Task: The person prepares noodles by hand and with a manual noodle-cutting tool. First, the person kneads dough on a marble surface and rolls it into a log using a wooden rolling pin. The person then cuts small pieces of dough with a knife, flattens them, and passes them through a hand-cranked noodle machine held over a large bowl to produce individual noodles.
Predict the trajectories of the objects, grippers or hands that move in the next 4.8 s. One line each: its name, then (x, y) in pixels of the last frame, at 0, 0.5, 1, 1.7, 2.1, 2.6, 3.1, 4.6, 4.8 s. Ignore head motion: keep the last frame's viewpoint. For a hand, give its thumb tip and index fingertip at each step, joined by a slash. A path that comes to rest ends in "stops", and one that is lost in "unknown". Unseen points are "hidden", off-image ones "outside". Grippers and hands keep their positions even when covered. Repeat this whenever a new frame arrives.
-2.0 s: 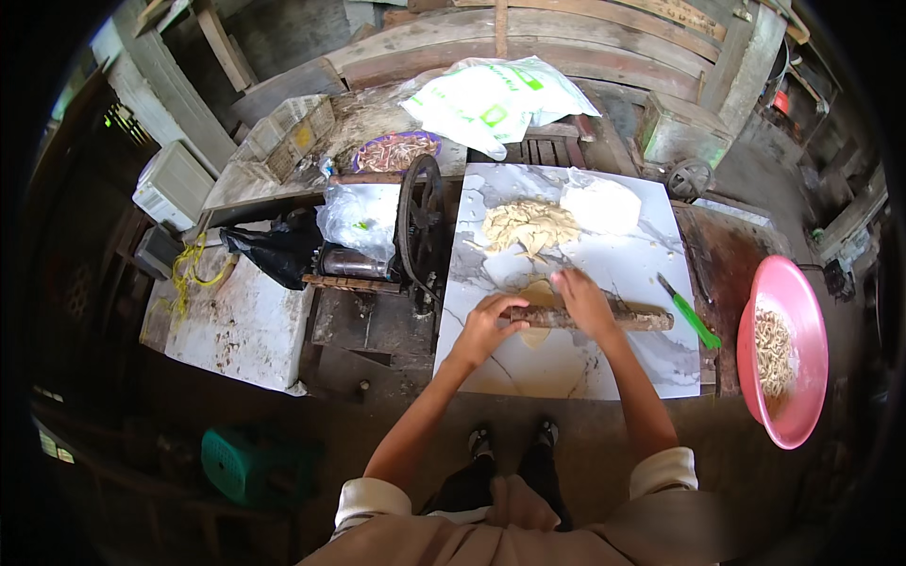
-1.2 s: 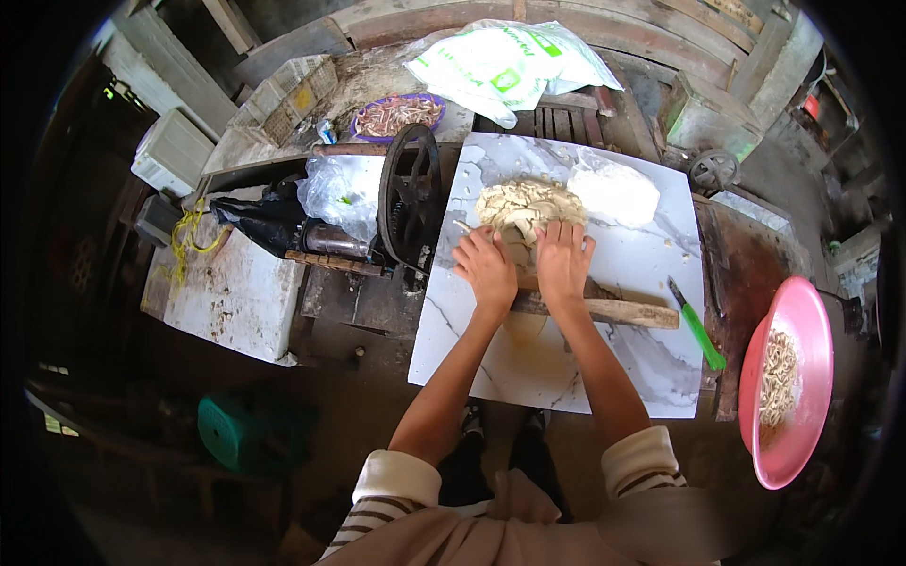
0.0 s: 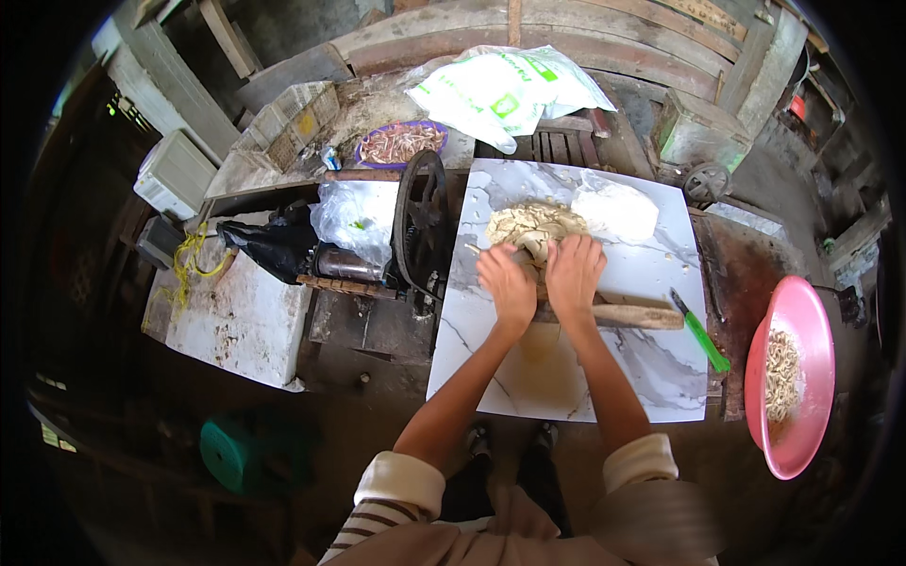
wooden rolling pin: (599, 314) (604, 353) (633, 324) (656, 307) (652, 308) (666, 305) stops
green utility knife: (701, 334) (701, 334) (701, 334) (714, 350) (720, 350) (660, 299) (590, 313) (624, 313) (619, 307)
left hand: (517, 267)/(509, 248) (537, 313)/(538, 308) (604, 314)/(611, 289) (672, 312)/(672, 303) (680, 327)/(684, 316) (600, 284)/(610, 263) (508, 344)/(515, 318) (533, 306)/(528, 293) (538, 306)/(534, 292)
right hand: (550, 244)/(566, 244) (543, 323)/(564, 316) (620, 332)/(642, 315) (669, 323)/(679, 312) (681, 333)/(687, 320) (641, 309)/(635, 282) (558, 315)/(556, 304) (599, 309)/(610, 296) (595, 302)/(607, 290)

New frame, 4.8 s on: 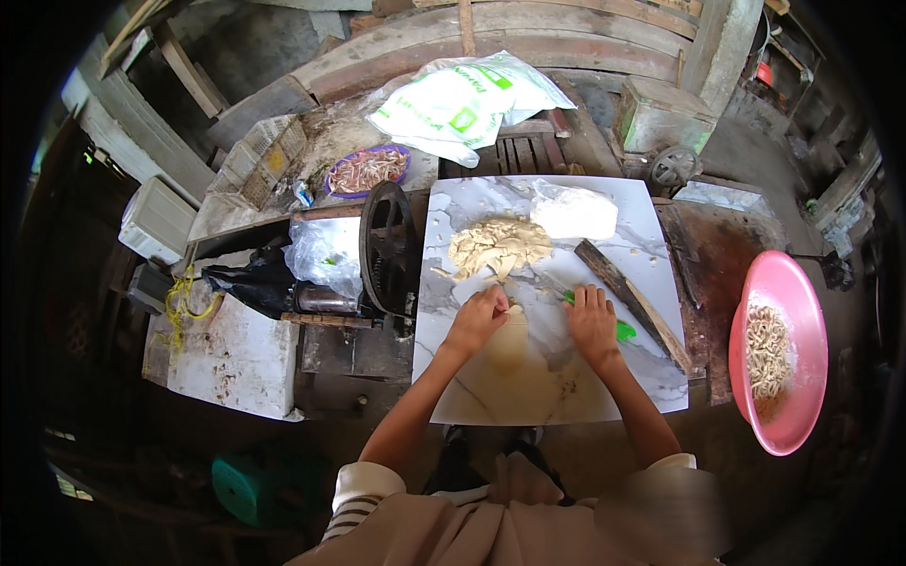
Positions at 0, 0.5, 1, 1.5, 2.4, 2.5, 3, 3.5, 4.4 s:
green utility knife: (587, 310) (585, 308) (565, 326) (527, 339) (528, 395) (555, 370) (575, 331) (572, 328) (494, 343)
dough offcut: (507, 308) (507, 255) hidden hidden hidden hidden hidden hidden hidden
thin dough trimming: hidden hidden hidden hidden (529, 345) (527, 330) (534, 304) (498, 248) hidden
left hand: (508, 318)/(503, 306) (501, 267)/(500, 245) (515, 293)/(510, 253) (511, 338)/(527, 309) (522, 340)/(533, 324) (525, 336)/(530, 324) (532, 304)/(528, 299) (505, 249)/(493, 237) (485, 354)/(492, 324)
right hand: (566, 306)/(577, 294) (570, 306)/(579, 292) (570, 334)/(565, 288) (535, 375)/(541, 329) (533, 430)/(541, 385) (556, 402)/(564, 360) (573, 347)/(583, 312) (570, 348)/(578, 311) (504, 368)/(507, 328)

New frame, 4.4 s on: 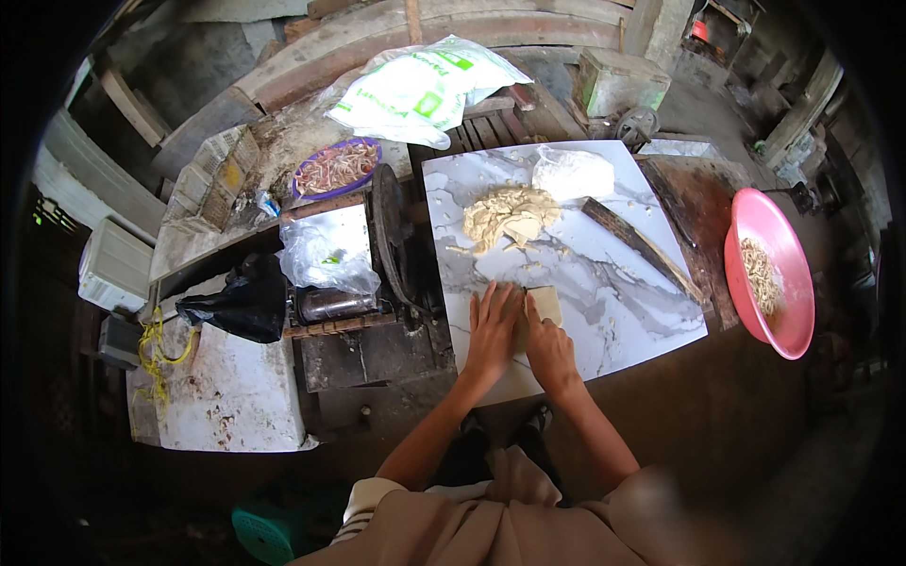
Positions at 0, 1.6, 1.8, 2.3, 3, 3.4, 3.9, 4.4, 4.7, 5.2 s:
green utility knife: (531, 308) (614, 295) (604, 284) (586, 294) (586, 310) (584, 312) (587, 311) (624, 307) (596, 274) (603, 283)
thin dough trimming: hidden (513, 279) (504, 217) hidden hidden hidden hidden hidden hidden hidden
left hand: (515, 325)/(518, 293) (520, 277)/(512, 271) (508, 218)/(499, 215) (519, 288)/(513, 276) (565, 367)/(552, 339) (562, 364)/(550, 339) (555, 363)/(546, 338) (547, 356)/(544, 334) (538, 332)/(537, 323) (533, 339)/(530, 325)
right hand: (538, 334)/(533, 294) (608, 297)/(614, 262) (598, 284)/(602, 251) (591, 305)/(572, 278) (578, 313)/(543, 313) (575, 316)/(538, 316) (579, 316)/(544, 315) (623, 306)/(591, 300) (605, 282)/(582, 264) (560, 340)/(561, 327)

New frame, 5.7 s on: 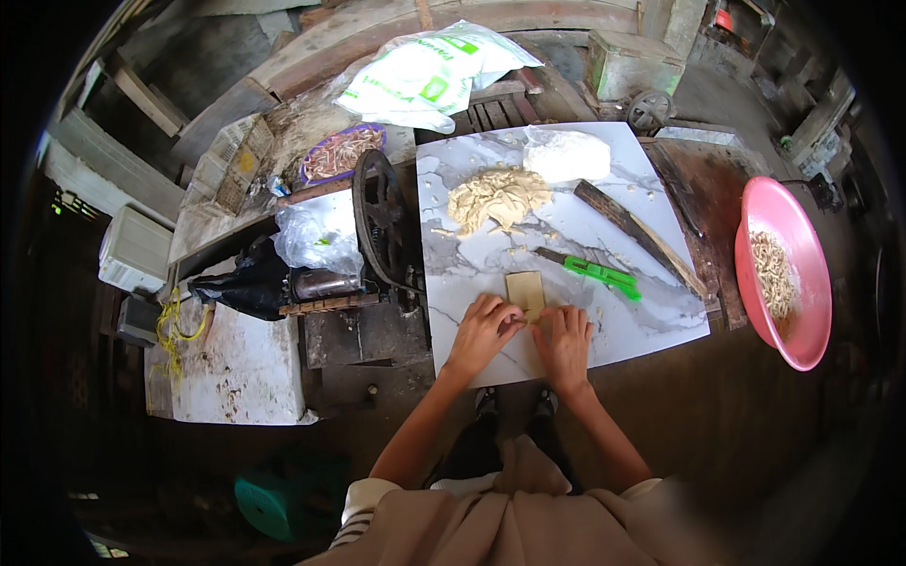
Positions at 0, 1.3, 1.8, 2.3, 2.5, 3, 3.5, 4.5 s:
flattened dough sheet: (525, 294) (517, 282) (521, 288) (528, 307) (552, 322) (689, 396) (776, 444) (840, 242)
left hand: (520, 326)/(517, 317) (510, 293)/(515, 266) (518, 283)/(514, 272) (523, 305)/(515, 297) (543, 303)/(534, 293) (693, 375)/(689, 367) (790, 434)/(785, 429) (849, 239)/(846, 231)
right hand: (536, 329)/(547, 314) (526, 292)/(523, 268) (534, 287)/(529, 268) (552, 311)/(545, 299) (571, 315)/(565, 304) (706, 399)/(707, 379) (781, 454)/(793, 436) (833, 261)/(834, 248)

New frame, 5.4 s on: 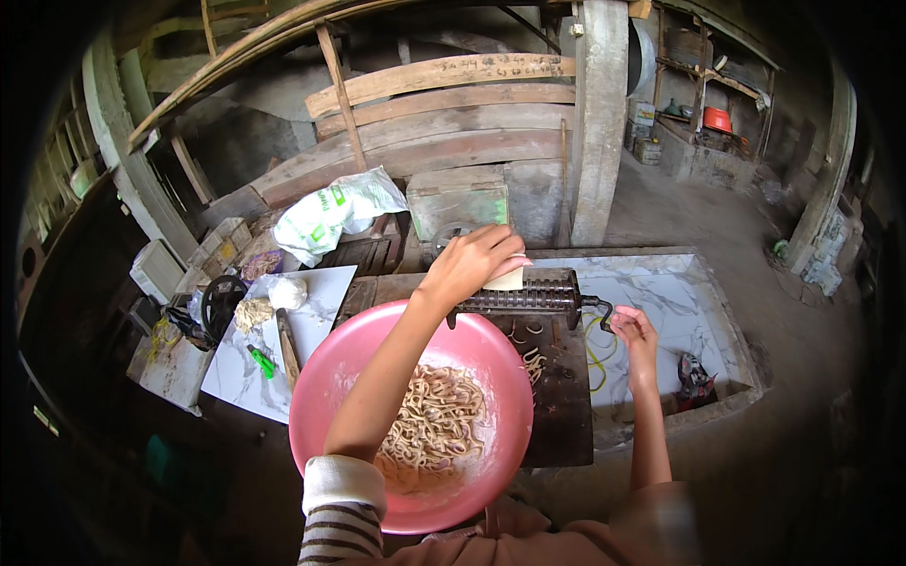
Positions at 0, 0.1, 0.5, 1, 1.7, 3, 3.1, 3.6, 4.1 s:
noodle cutter crank handle: (606, 313) (606, 312) (608, 323) (627, 328) (632, 280) (625, 328) (627, 324) (637, 288) (617, 273)
left hand: (524, 263)/(512, 251) (522, 263)/(510, 251) (522, 262)/(509, 250) (452, 293)/(464, 305) (480, 301)/(501, 289) (481, 291)/(497, 278) (479, 293)/(495, 280) (479, 290)/(498, 279) (486, 298)/(496, 286)
right hand: (623, 318)/(618, 309) (620, 318)/(614, 310) (606, 352)/(612, 349) (649, 360)/(653, 349) (663, 228)/(662, 228) (646, 368)/(642, 356) (656, 358)/(650, 345) (670, 246)/(669, 251) (627, 242)/(622, 236)

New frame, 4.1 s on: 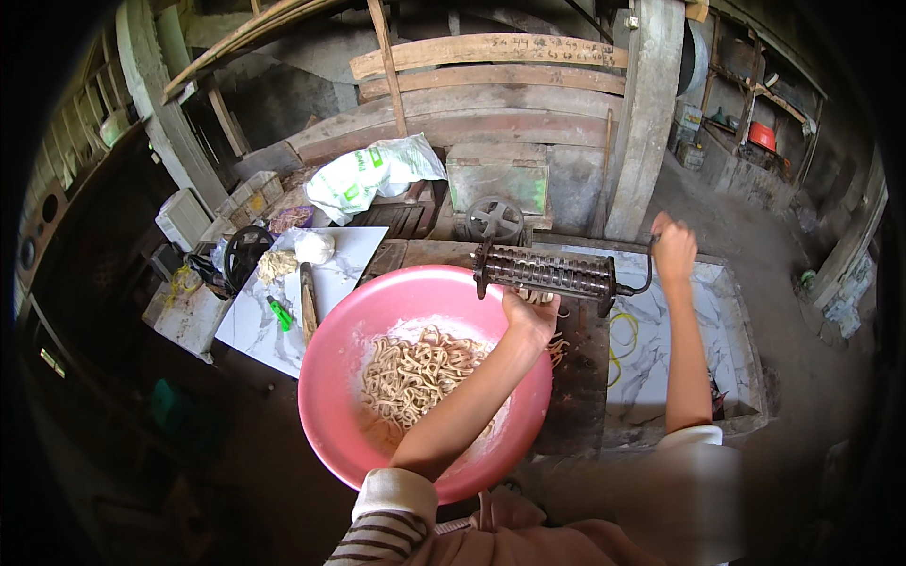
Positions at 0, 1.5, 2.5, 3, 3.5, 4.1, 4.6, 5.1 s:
noodle cutter crank handle: (650, 269) (630, 316) (630, 316) (630, 316) (630, 316) (630, 316) (630, 316) hidden
handful of cut noodles: (535, 297) (405, 327) (429, 332) (428, 330) hidden hidden hidden hidden
left hand: (516, 274)/(528, 263) (406, 325)/(412, 313) (429, 331)/(431, 320) (424, 334)/(429, 322) (297, 366)/(296, 360) (301, 562)/(314, 565) (316, 548)/(320, 550) (285, 486)/(286, 485)
right hand: (663, 239)/(659, 233) (424, 343)/(424, 338) (471, 349)/(469, 339) (445, 346)/(447, 335) (585, 372)/(586, 354) (443, 502)/(450, 508) (404, 495)/(406, 500) (372, 464)/(373, 466)

